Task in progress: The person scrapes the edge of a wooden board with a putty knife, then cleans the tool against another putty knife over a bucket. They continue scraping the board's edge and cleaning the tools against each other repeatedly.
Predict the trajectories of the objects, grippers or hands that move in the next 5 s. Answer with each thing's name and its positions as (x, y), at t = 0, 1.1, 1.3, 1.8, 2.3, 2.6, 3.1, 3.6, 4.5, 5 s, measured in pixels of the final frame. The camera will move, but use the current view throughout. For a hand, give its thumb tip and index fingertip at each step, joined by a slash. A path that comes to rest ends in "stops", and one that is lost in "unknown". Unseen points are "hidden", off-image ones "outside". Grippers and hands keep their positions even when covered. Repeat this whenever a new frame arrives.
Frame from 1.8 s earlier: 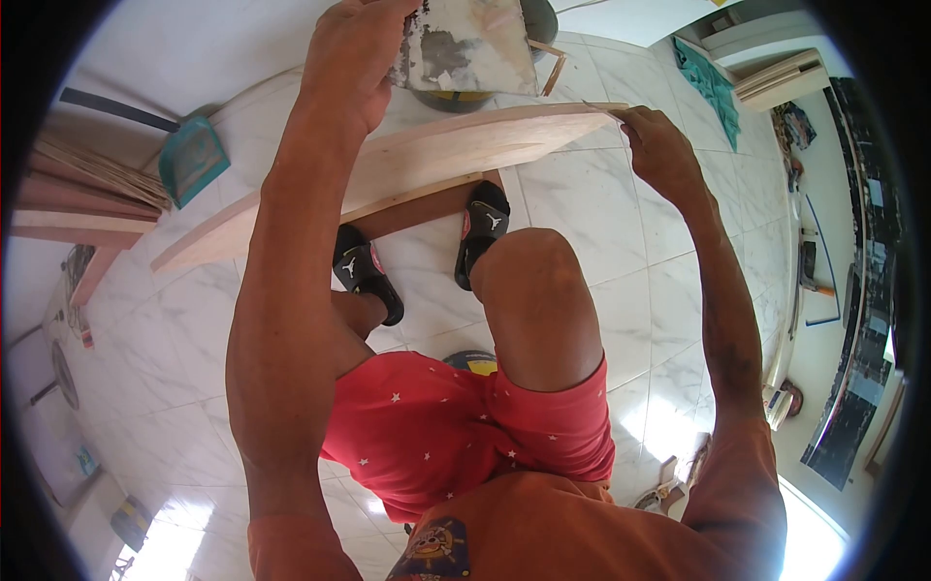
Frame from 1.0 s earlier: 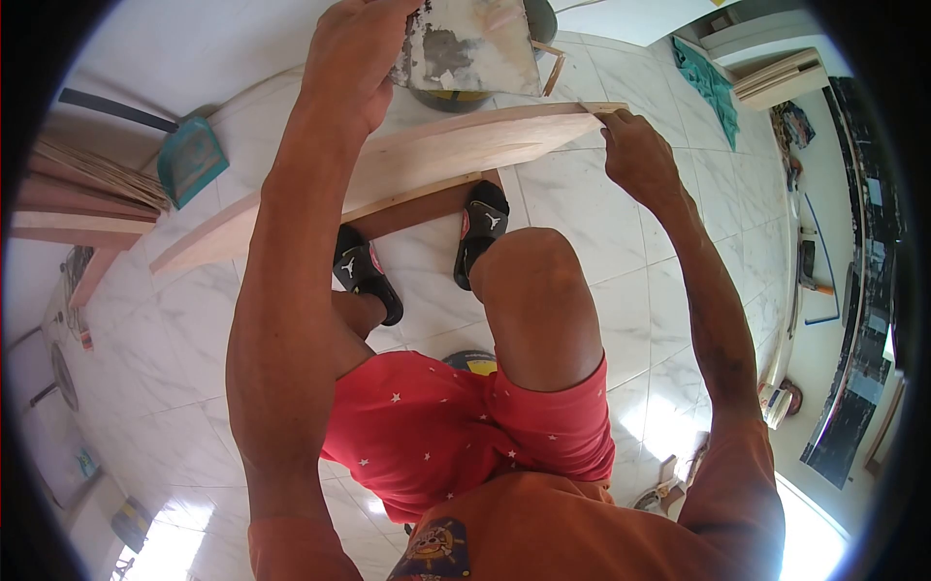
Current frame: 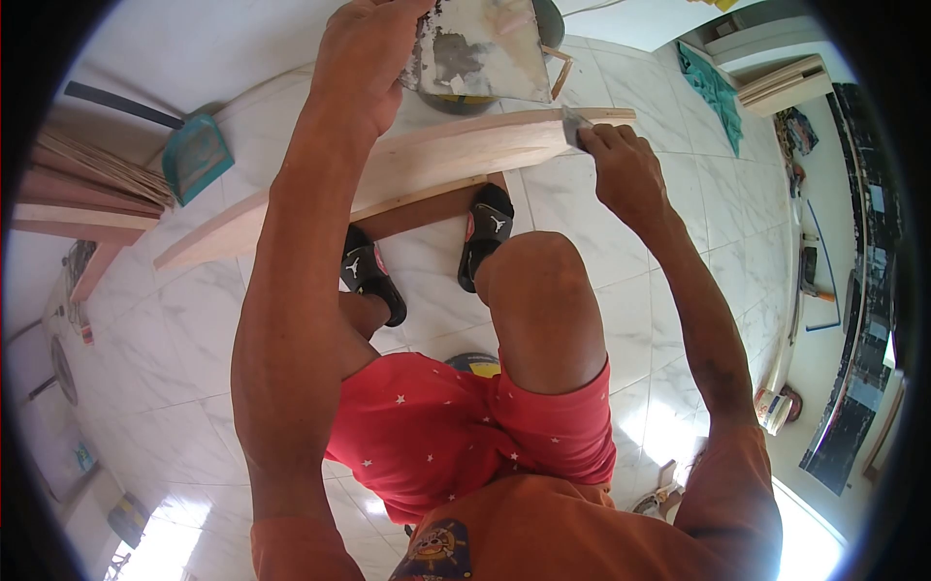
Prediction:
putty-stained pale scraper blade: (480, 45) (471, 44) (471, 43) (479, 45) (505, 49) (512, 50) (504, 44) (522, 60) (531, 66) (531, 64)
dark metal scraper blade: (577, 129) (586, 125) (584, 137) (623, 137) (622, 117) (597, 136) (624, 125) (644, 105) (658, 124) (643, 129)
left hand: outside outside outside outside/(445, 10) (475, 5)/(478, 12) (483, 6)/(487, 14) (476, 2)/(478, 10) (497, 17)/(504, 23) (510, 17)/(507, 23) (510, 19)/(507, 24)
right hand: (606, 154)/(586, 135) (616, 148)/(594, 126) (618, 161)/(597, 138) (637, 161)/(620, 134) (642, 144)/(627, 125) (622, 161)/(604, 140) (646, 149)/(633, 127) (673, 136)/(659, 103) (681, 141)/(665, 124) (663, 155)/(646, 128)

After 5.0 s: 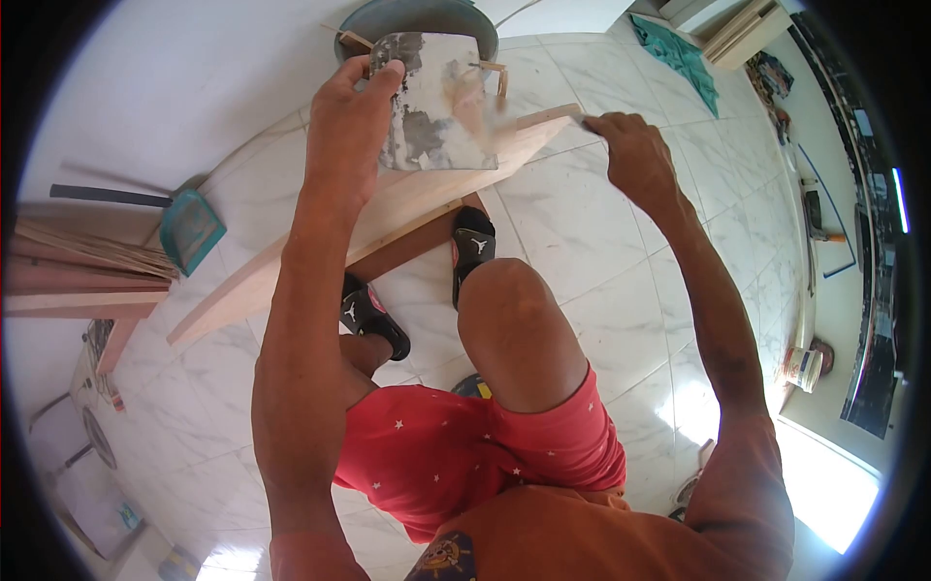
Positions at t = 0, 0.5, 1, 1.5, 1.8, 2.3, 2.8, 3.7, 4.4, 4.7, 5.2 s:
putty-stained pale scraper blade: (435, 102) (455, 113) (477, 114) (443, 97) (447, 98) (447, 99) (443, 98) (435, 94) (418, 94) (414, 92) (402, 91)
dark metal scraper blade: (586, 123) (578, 120) (546, 144) (597, 108) (579, 122) (585, 115) (593, 108) (545, 126) (576, 109) (573, 106) (574, 135)
left hand: (397, 66)/(404, 68) (427, 71)/(430, 77) (451, 74)/(449, 77) (405, 64)/(413, 70) (410, 63)/(417, 66) (409, 64)/(414, 69) (402, 61)/(410, 65) (389, 59)/(399, 64) (375, 62)/(381, 62) (367, 64)/(371, 65) (347, 61)/(354, 63)
right hand: (614, 145)/(589, 122) (601, 141)/(575, 114) (590, 154)/(553, 134) (631, 123)/(611, 108) (611, 142)/(588, 122) (615, 137)/(594, 117) (617, 127)/(599, 113) (579, 152)/(558, 136) (605, 130)/(581, 114) (597, 128)/(577, 108) (603, 156)/(578, 134)

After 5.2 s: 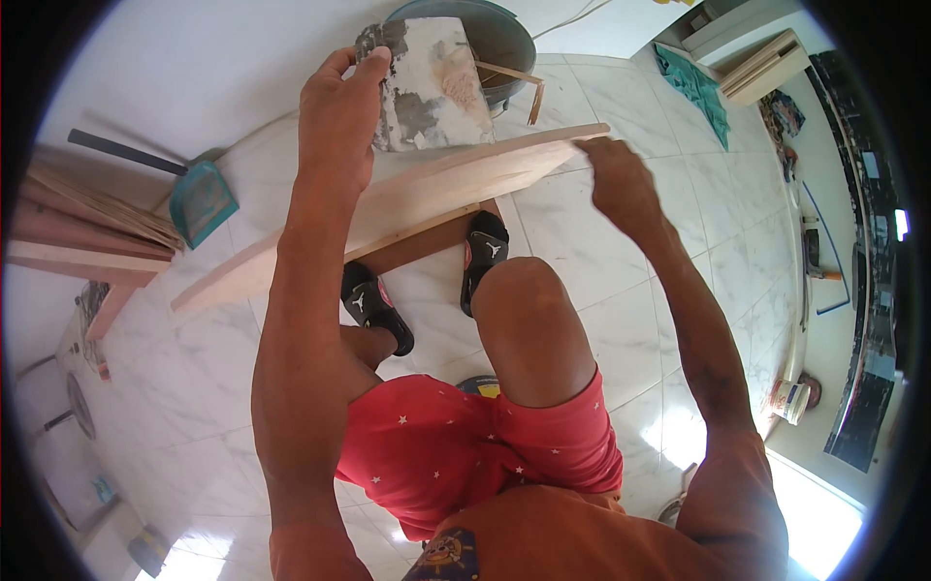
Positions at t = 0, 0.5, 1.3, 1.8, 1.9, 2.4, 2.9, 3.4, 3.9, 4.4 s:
putty-stained pale scraper blade: (426, 84) (423, 82) (273, 148) (227, 173) (221, 179) (208, 188) (206, 189) (192, 209) (189, 203) (294, 138)
dark metal scraper blade: (577, 144) (553, 152) (456, 195) (371, 206) (345, 225) (414, 186) (395, 178) (390, 223) (365, 200) (476, 114)
left hand: (383, 51)/(388, 56) (379, 49)/(383, 50) (209, 142)/(225, 132) (170, 177)/(185, 162) (164, 184)/(180, 169) (154, 198)/(169, 182) (149, 200)/(166, 181) (144, 219)/(156, 204) (142, 214)/(156, 200) (232, 136)/(255, 124)
right hand: (602, 165)/(581, 143) (575, 184)/(563, 163) (486, 223)/(452, 195) (399, 239)/(396, 216) (382, 250)/(366, 229) (451, 214)/(436, 195) (432, 186)/(420, 183) (412, 242)/(390, 213) (381, 211)/(390, 201) (535, 175)/(504, 95)

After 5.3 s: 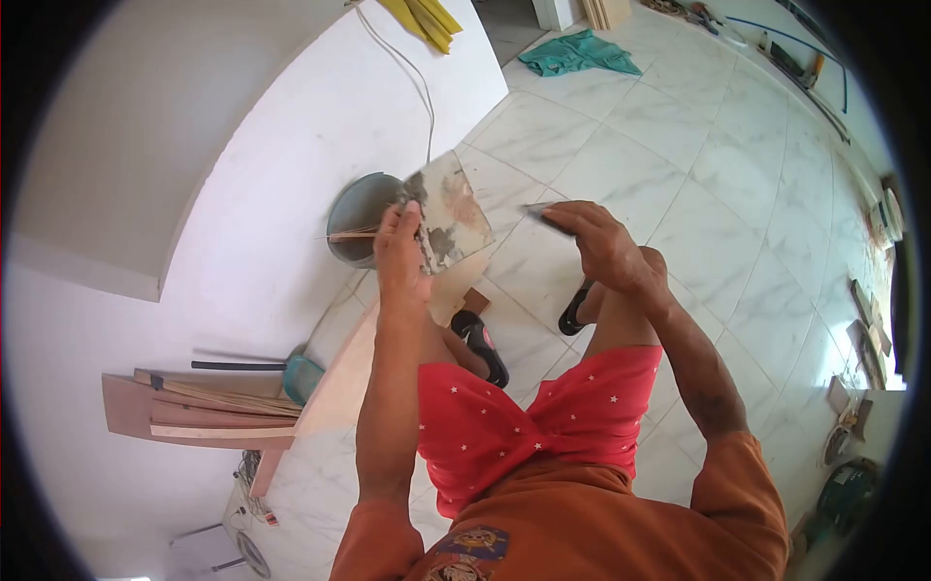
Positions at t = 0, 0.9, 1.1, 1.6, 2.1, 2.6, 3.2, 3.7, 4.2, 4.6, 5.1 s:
putty-stained pale scraper blade: (445, 214) (493, 212) (503, 217) (493, 236) (471, 240) (460, 272) (442, 243) (446, 231) (456, 239) (429, 231) (444, 232)
dark metal scraper blade: (548, 218) (521, 258) (524, 261) (519, 264) (510, 254) (478, 252) (511, 223) (516, 213) (488, 240) (540, 218) (502, 278)
left hand: (413, 204)/(420, 202) (482, 241)/(469, 229) (490, 248)/(482, 233) (487, 256)/(484, 238) (460, 271)/(450, 256) (441, 247)/(451, 242) (426, 231)/(436, 224) (427, 217)/(421, 203) (443, 224)/(451, 215) (405, 213)/(404, 202) (437, 253)/(414, 232)
right hand: (577, 232)/(554, 210) (526, 251)/(525, 249) (532, 252)/(529, 252) (529, 248)/(521, 243) (528, 240)/(519, 234) (509, 276)/(476, 241) (528, 253)/(513, 217) (539, 222)/(525, 206) (509, 266)/(482, 232) (550, 238)/(544, 221) (512, 271)/(511, 261)

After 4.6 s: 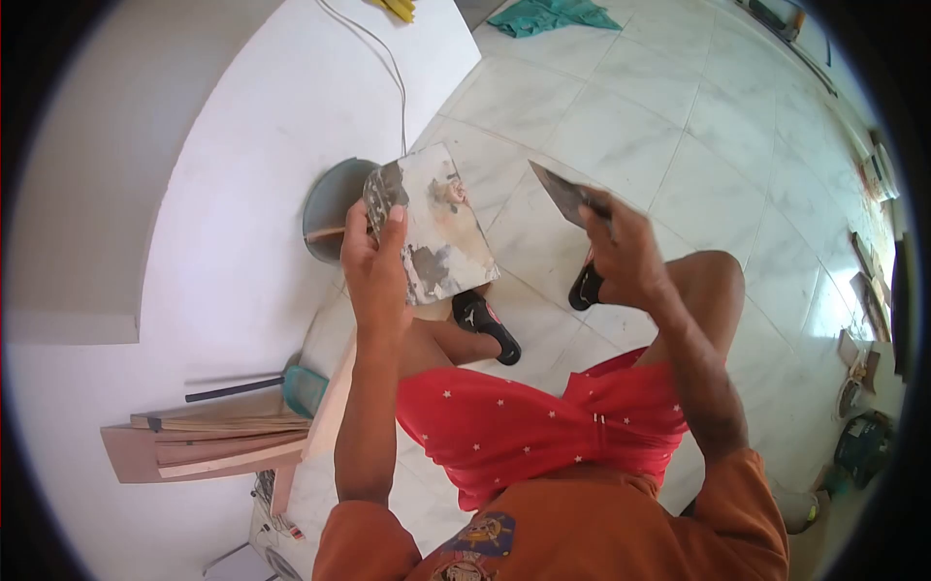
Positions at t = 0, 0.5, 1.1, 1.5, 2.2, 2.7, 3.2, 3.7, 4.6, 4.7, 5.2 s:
putty-stained pale scraper blade: (432, 225) (457, 227) (492, 219) (395, 231) (435, 235) (474, 251) (453, 223) (339, 219) (370, 255) (379, 255) (389, 253)
dark metal scraper blade: (569, 195) (535, 276) (535, 258) (521, 219) (495, 215) (502, 205) (489, 209) (495, 214) (488, 207) (485, 206) (472, 206)
left hand: (398, 206)/(393, 190) (451, 256)/(416, 231) (491, 252)/(475, 224) (373, 221)/(368, 221) (423, 229)/(419, 229) (451, 257)/(452, 254) (439, 218)/(440, 218) (316, 207)/(320, 200) (408, 237)/(397, 221) (414, 235)/(403, 221) (420, 236)/(407, 229)
right hand: (584, 218)/(574, 197) (548, 267)/(542, 253) (544, 245)/(540, 240) (529, 211)/(519, 209) (495, 211)/(494, 213) (502, 201)/(500, 204) (491, 207)/(491, 209) (496, 206)/(497, 210) (491, 202)/(490, 204) (489, 202)/(489, 202) (480, 205)/(473, 204)

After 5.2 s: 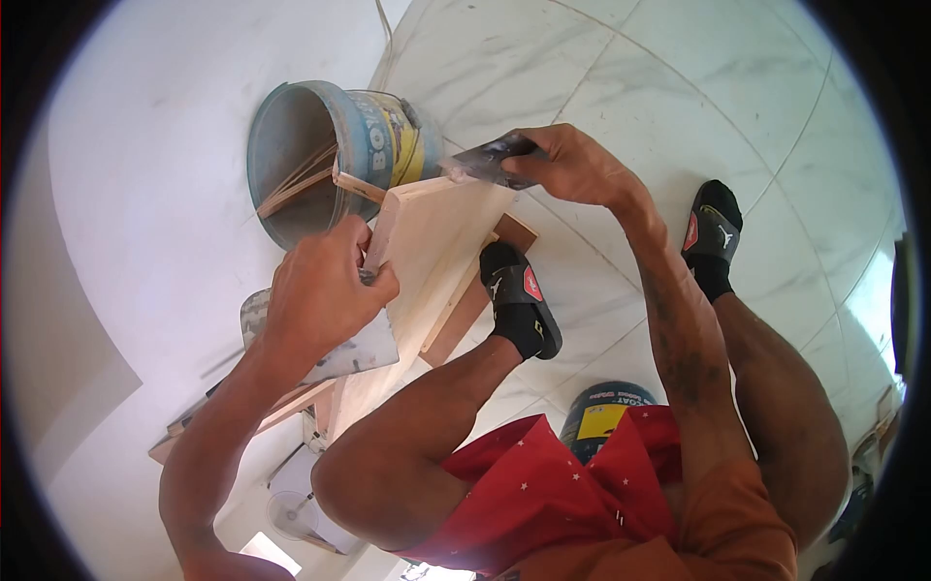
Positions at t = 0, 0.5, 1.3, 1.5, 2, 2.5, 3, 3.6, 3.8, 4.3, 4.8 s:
dark metal scraper blade: (495, 163) (487, 174) (486, 152) (492, 136) (431, 180) (436, 193) (509, 137) (486, 175) (479, 179) (481, 183) (496, 162)
right hand: (511, 163)/(496, 155) (513, 177)/(492, 166) (517, 160)/(493, 143) (521, 140)/(496, 127) (489, 201)/(460, 181) (485, 199)/(456, 189) (533, 147)/(516, 130) (512, 192)/(490, 168) (511, 202)/(487, 172) (514, 192)/(480, 176) (524, 180)/(501, 166)

